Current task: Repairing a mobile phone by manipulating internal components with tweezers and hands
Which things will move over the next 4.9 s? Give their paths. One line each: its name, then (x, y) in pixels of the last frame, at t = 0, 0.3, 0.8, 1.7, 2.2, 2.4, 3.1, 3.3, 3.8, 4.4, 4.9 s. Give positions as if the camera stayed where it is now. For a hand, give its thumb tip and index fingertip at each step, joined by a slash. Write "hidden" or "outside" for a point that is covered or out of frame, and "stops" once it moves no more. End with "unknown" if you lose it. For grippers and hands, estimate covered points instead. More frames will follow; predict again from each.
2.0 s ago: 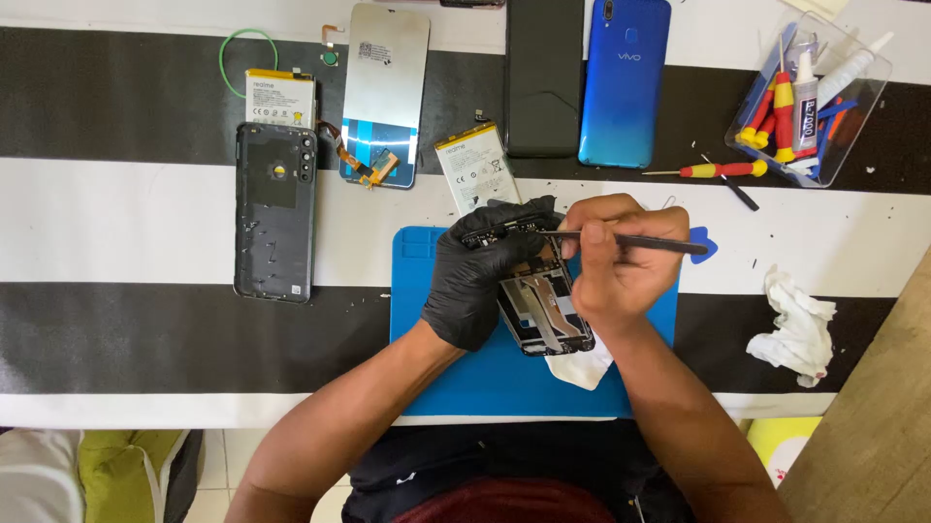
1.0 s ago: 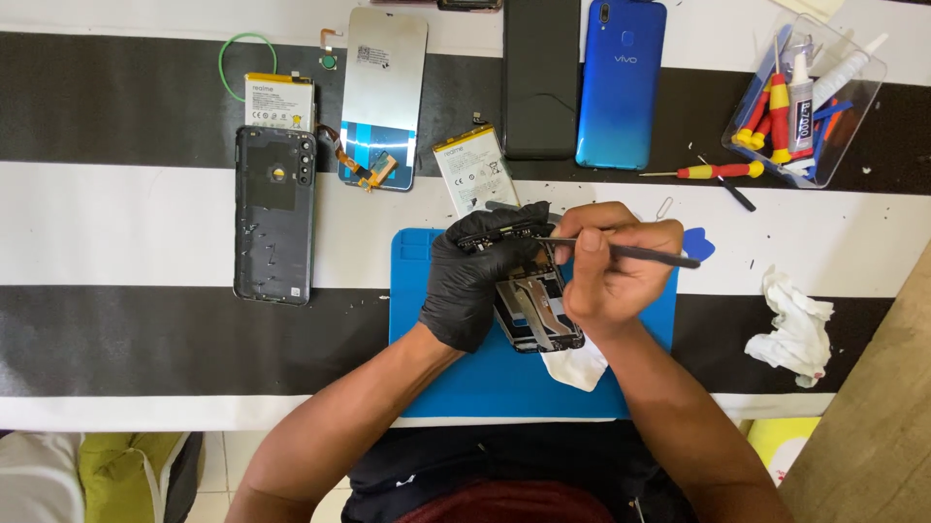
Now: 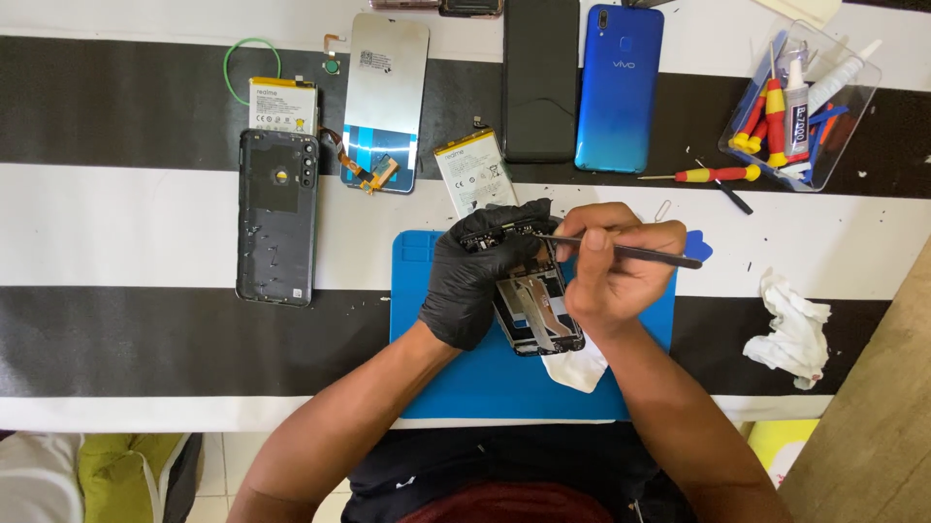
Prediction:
metal tweezers: (618, 251) (616, 251) (610, 250) (618, 248) (617, 250) (618, 250) (614, 257) (616, 256) (615, 255) (625, 258) (651, 250)
left hand: (531, 244)/(531, 213) (532, 236)/(547, 211) (518, 246)/(544, 219) (527, 243)/(538, 216) (529, 242)/(541, 217) (531, 240)/(542, 217) (528, 240)/(543, 221) (528, 237)/(543, 220) (526, 235)/(545, 225) (534, 250)/(546, 213) (536, 252)/(553, 217)
right hand: (599, 230)/(613, 236) (598, 230)/(612, 236) (586, 230)/(604, 239) (597, 228)/(615, 236) (597, 230)/(614, 237) (598, 228)/(613, 235) (585, 235)/(603, 242) (593, 233)/(607, 239) (591, 231)/(608, 238) (600, 237)/(618, 242) (630, 235)/(643, 236)

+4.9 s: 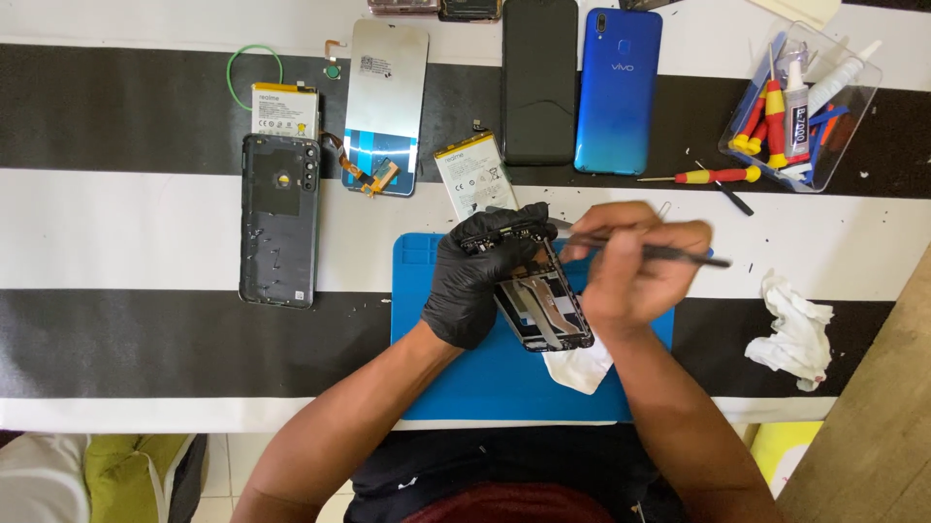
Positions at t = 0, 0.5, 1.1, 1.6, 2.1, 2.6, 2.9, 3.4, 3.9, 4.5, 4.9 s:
metal tweezers: (646, 250) (595, 187) stops
left hand: (534, 253)/(551, 218) (540, 264)/(539, 210) (559, 284)/(532, 216) (567, 260)/(541, 220) (558, 255)/(535, 216) (557, 248)/(543, 222) (549, 247)/(550, 228) (556, 263)/(541, 210) (559, 265)/(545, 214) (539, 237)/(535, 202) (547, 248)/(532, 200)
right hand: (626, 235)/(639, 236) (596, 190)/(655, 160) (558, 236)/(560, 216) (568, 240)/(565, 232) (566, 237)/(560, 234) (567, 234)/(563, 237) (564, 240)/(562, 240) (567, 241)/(563, 244) (567, 245)/(562, 243) (568, 242)/(559, 239) (570, 241)/(558, 233)

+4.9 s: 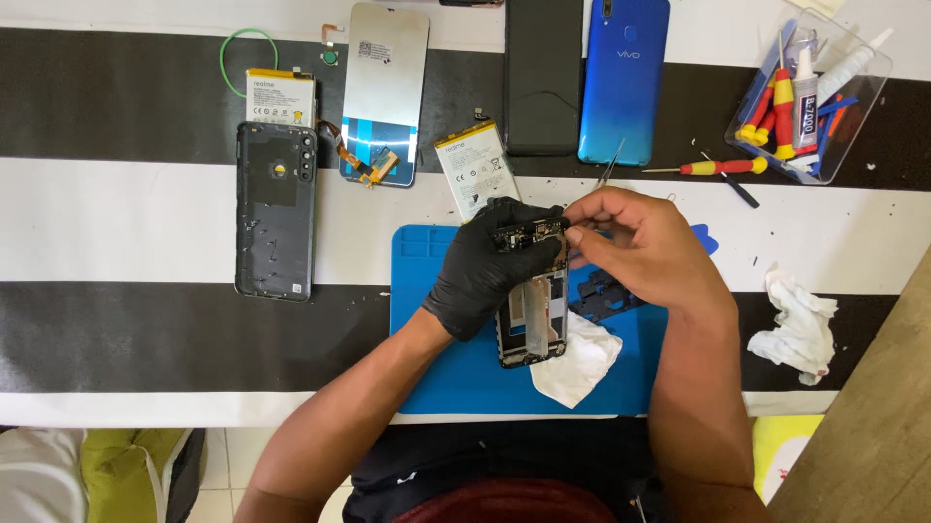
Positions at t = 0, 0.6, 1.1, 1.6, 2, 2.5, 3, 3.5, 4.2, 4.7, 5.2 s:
left hand: (552, 242)/(537, 192) (543, 225)/(534, 189) (541, 237)/(538, 208) (546, 245)/(539, 210) (548, 250)/(537, 210) (553, 261)/(542, 213) (558, 272)/(546, 218) (565, 272)/(549, 233) (564, 261)/(549, 227) (549, 232)/(560, 220) (539, 244)/(553, 210)
right hand: (575, 235)/(563, 226) (567, 236)/(568, 230) (571, 239)/(574, 223) (575, 228)/(574, 221) (567, 231)/(565, 218) (573, 243)/(564, 228) (569, 251)/(567, 246) (573, 261)/(572, 255) (572, 252)/(569, 243) (571, 253)/(565, 240) (570, 250)/(563, 236)

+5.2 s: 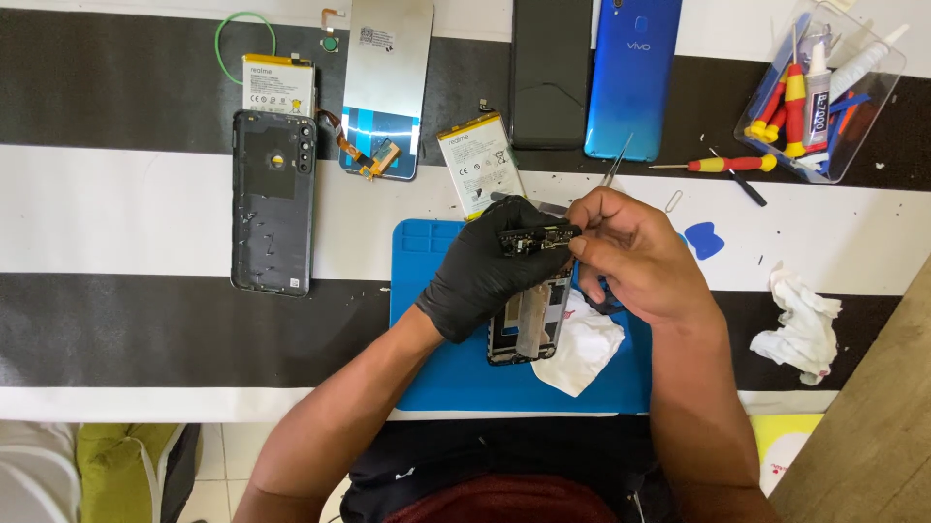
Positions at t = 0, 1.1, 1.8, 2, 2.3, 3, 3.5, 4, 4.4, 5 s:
left hand: (546, 241)/(559, 206) (571, 258)/(555, 222) (570, 265)/(555, 219) (573, 262)/(555, 218) (570, 259)/(551, 222) (574, 257)/(553, 221) (573, 258)/(553, 214) (543, 220)/(553, 199) (568, 266)/(545, 199) (570, 268)/(546, 202)

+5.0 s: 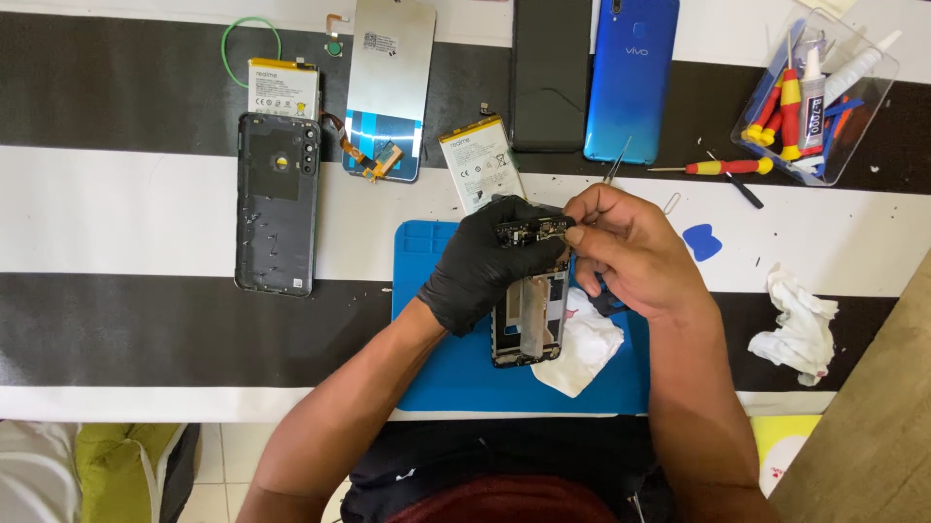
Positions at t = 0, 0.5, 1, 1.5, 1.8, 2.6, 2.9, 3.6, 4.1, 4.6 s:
opened phone chassis with circuit board: (531, 292) (532, 293) (531, 293) (531, 293) (535, 296) (537, 287) (540, 289) (542, 265) (529, 247) (511, 220)
left hand: (570, 269)/(546, 204) (574, 269)/(550, 205) (574, 267)/(552, 205) (571, 266)/(550, 205) (569, 265)/(548, 204) (553, 232)/(554, 196) (561, 247)/(551, 202) (551, 215)/(533, 171) (546, 202)/(516, 168) (503, 164)/(506, 149)
right hand: (571, 237)/(566, 226) (572, 240)/(562, 227) (573, 240)/(566, 228) (570, 239)/(563, 227) (589, 234)/(567, 222) (584, 254)/(586, 246) (581, 266)/(593, 258) (595, 196)/(588, 197) (622, 173)/(618, 169) (587, 191)/(602, 206)

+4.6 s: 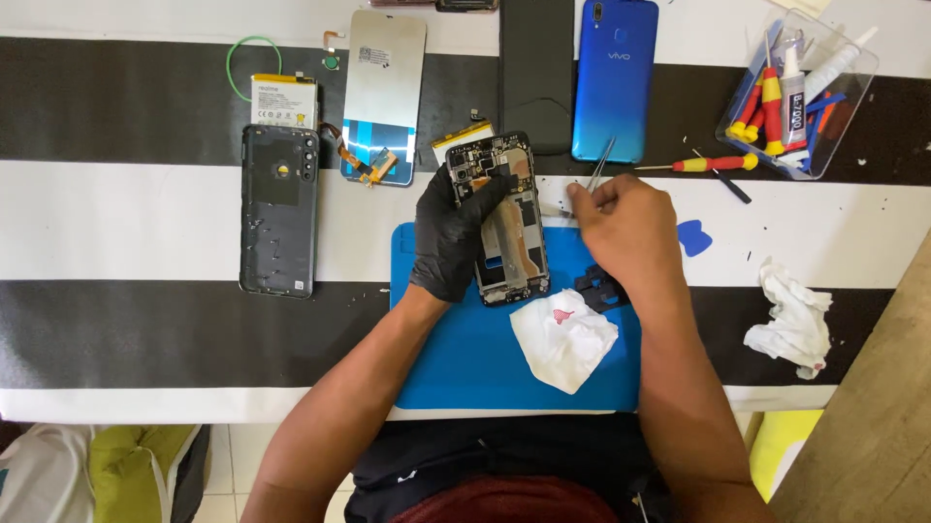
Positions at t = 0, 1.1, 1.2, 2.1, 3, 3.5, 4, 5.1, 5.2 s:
opened phone chassis with circuit board: (499, 219) (521, 258) stops
metal tweezers: (591, 189) (630, 169) stops
left hand: (488, 165)/(493, 152) (535, 208)/(529, 173) (534, 209)/(529, 174) (534, 219)/(526, 179) (537, 222)/(528, 182) (542, 223)/(528, 182) (545, 224)/(529, 185) (552, 229)/(532, 188) (553, 229)/(533, 188)
right hand: (574, 190)/(591, 206) (628, 188)/(640, 183) (629, 189)/(641, 184) (626, 186)/(638, 183) stops

